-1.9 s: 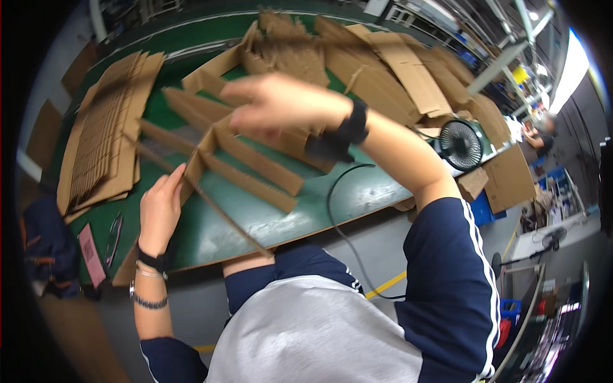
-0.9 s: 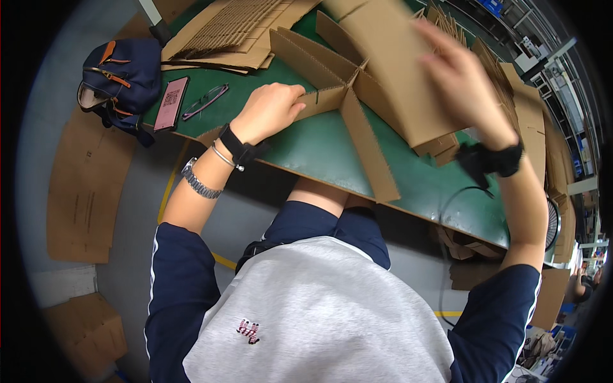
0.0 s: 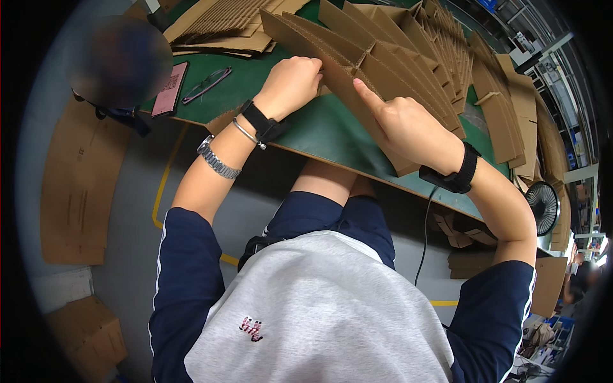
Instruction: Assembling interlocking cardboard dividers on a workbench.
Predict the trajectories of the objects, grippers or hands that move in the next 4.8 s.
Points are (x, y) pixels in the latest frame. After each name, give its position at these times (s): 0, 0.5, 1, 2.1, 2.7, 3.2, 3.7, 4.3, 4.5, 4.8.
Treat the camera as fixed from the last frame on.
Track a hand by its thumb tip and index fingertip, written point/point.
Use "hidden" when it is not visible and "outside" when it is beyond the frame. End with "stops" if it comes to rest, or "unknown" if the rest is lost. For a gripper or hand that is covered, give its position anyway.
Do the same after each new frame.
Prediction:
interlocking cardboard divider assembly: (374, 62) (388, 58) (393, 66) (391, 68) (392, 65) (373, 74) (377, 64) (366, 71) (361, 71) (332, 38)
slotted cardboard strip: (337, 81) (365, 78) (375, 87) (358, 92) (364, 93) (363, 94) (345, 94) (293, 87) (286, 88) (282, 70)
bunch of slotted cardboard strips: hidden hidden hidden (523, 111) (475, 37) (350, 2) (462, 37) (450, 41) (442, 57) (417, 33)
left hand: (319, 74)/(313, 74) (346, 85)/(353, 57) (343, 90)/(359, 69) (311, 93)/(303, 88) (337, 85)/(326, 67) outside (316, 93)/(314, 87) (263, 90)/(264, 82) (256, 93)/(259, 82) (247, 78)/(253, 62)
right hand: (388, 123)/(364, 83) (419, 131)/(400, 95) (410, 137)/(390, 108) (526, 135)/(531, 136) (498, 51)/(492, 37) (362, 26)/outside (455, 36)/(451, 40) (439, 26)/(433, 38) (437, 51)/(429, 67) (416, 5)/(390, 19)

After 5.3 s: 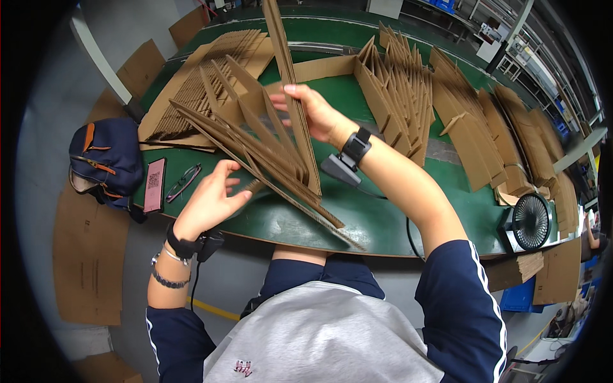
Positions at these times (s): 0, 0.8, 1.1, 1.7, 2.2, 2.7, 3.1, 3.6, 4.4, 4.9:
interlocking cardboard divider assembly: (254, 139) (249, 104) (263, 94) (310, 113) (279, 85) (324, 103) (308, 125) (303, 104) (305, 113) (310, 98)
slotted cardboard strip: (259, 179) (254, 133) (266, 122) (310, 138) (286, 111) (322, 136) (325, 164) (310, 111) hidden hidden
bunch of slotted cardboard strips: (292, 91) (260, 63) (271, 56) (318, 67) (286, 37) (360, 76) (331, 129) (337, 107) (317, 107) (310, 105)
left hand: (244, 192)/(236, 167) (243, 80)/(236, 73) (262, 88)/(255, 83) (309, 98)/(299, 83) (271, 64)/(272, 63) (333, 110)/(322, 98) (302, 137)/(310, 115) (295, 130)/(300, 112) (296, 126)/(302, 118) (294, 130)/(299, 120)
right hand: (284, 87)/(273, 92) (247, 56)/(245, 52) (266, 57)/(260, 60) (308, 68)/(308, 66) (276, 36)/(273, 39) (352, 51)/(349, 64) (332, 129)/(317, 137) (350, 114)/(337, 120) (337, 118)/(332, 113) (324, 117)/(323, 112)

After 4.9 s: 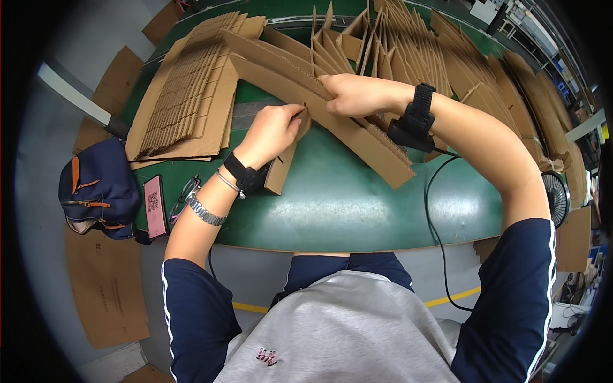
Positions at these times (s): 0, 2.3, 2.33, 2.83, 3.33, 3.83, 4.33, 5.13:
interlocking cardboard divider assembly: (311, 81) (312, 78) (311, 78) (313, 76) (311, 88) (312, 90) (308, 95) (318, 107)
bunch of slotted cardboard strips: (314, 91) (296, 110) (298, 110) (302, 113) (302, 128) (305, 131) (308, 148) (315, 144)
left hand: (298, 121)/(302, 108) (288, 152)/(285, 140) (289, 151)/(286, 138) (291, 151)/(292, 134) (287, 152)/(289, 135) (292, 152)/(291, 129) (286, 161)/(292, 125) (290, 170)/(275, 163)
right hand: (332, 104)/(330, 97) (332, 131)/(340, 122) (332, 130)/(340, 121) (339, 127)/(346, 119) (331, 142)/(341, 134) (341, 142)/(346, 135) (340, 166)/(357, 158) (539, 108)/(537, 101)

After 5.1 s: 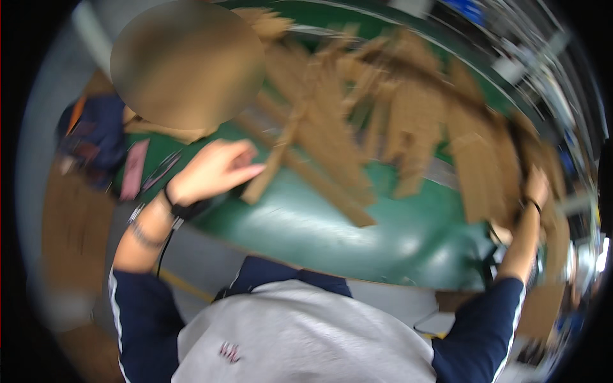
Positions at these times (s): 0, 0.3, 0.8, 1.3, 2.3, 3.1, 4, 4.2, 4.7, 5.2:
interlocking cardboard divider assembly: (306, 120) (306, 120) (306, 120) (306, 120) (302, 124) (310, 100) (309, 101) (309, 101) (307, 114) (304, 116)
bunch of slotted cardboard strips: (292, 158) (292, 158) (292, 158) (292, 158) (290, 144) (297, 123) (297, 122) (297, 123) (291, 141) (289, 146)
slotted cardboard strip: hidden (529, 154) (525, 141) (521, 137) (312, 123) (268, 149) (270, 153) (273, 151) (276, 164) (277, 172)
left hand: (258, 170)/(248, 160) (233, 147)/(227, 145) (135, 177)/(124, 176) (145, 157)/(130, 158) (276, 181)/(270, 165) (268, 170)/(262, 171) (268, 171)/(263, 172) (268, 172)/(263, 173) (270, 172)/(265, 173) (272, 178)/(265, 175)
right hand: (533, 176)/(533, 169) (531, 176)/(532, 175) (536, 165)/(539, 164) (534, 164)/(539, 163) (358, 178)/(336, 169) (322, 182)/(337, 180) (327, 186)/(341, 185) (330, 187)/(342, 185) (324, 197)/(337, 194) (335, 204)/(327, 188)

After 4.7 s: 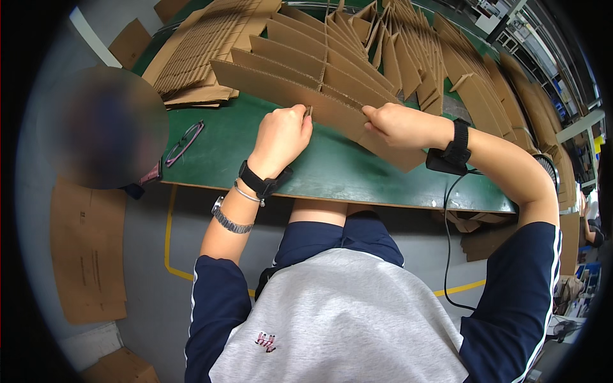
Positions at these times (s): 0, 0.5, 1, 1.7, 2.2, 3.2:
interlocking cardboard divider assembly: (326, 67) (322, 70) (326, 73) (359, 72) (331, 92) (334, 96)
bunch of slotted cardboard strips: (321, 87) (317, 96) (319, 108) (327, 78) (324, 94) (319, 129)
slotted cardboard strip: (314, 105) (314, 116) (312, 122) (318, 62) (312, 91) (310, 101)
left hand: (308, 116)/(301, 119) (312, 121)/(303, 120) (296, 118)/(297, 113) (315, 40)/(316, 23) (322, 65)/(321, 52) (331, 54)/(302, 48)
right hand: (367, 127)/(378, 123) (374, 137)/(363, 126) (346, 17)/(356, 31) (380, 44)/(383, 35) (350, 34)/(348, 41) (335, 40)/(350, 28)

